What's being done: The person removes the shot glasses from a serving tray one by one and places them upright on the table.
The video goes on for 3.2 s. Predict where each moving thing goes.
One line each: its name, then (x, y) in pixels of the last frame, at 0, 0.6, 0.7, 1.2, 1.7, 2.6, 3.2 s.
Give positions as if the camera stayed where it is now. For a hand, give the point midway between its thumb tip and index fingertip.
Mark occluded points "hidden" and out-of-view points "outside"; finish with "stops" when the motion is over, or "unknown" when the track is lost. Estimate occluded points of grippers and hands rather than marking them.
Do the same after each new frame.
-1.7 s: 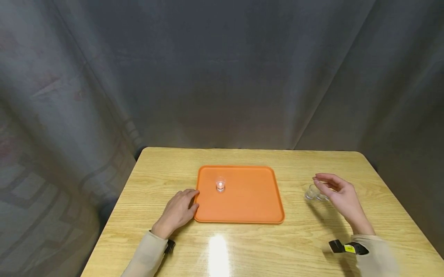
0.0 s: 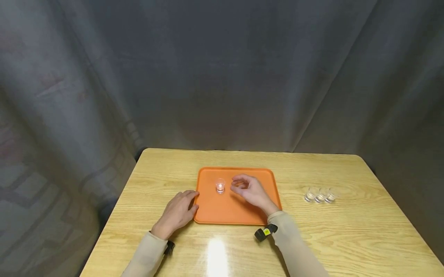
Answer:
clear shot glass: (220, 186) (220, 186) (220, 186) (219, 186) (220, 186) (231, 182) (253, 182)

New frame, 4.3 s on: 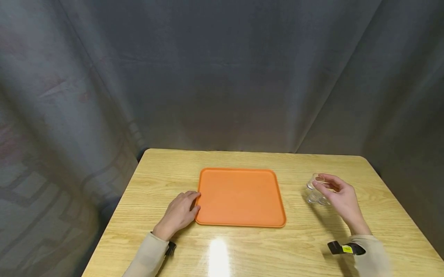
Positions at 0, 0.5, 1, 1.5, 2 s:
clear shot glass: hidden (337, 184) (352, 192) (348, 199) (345, 198)

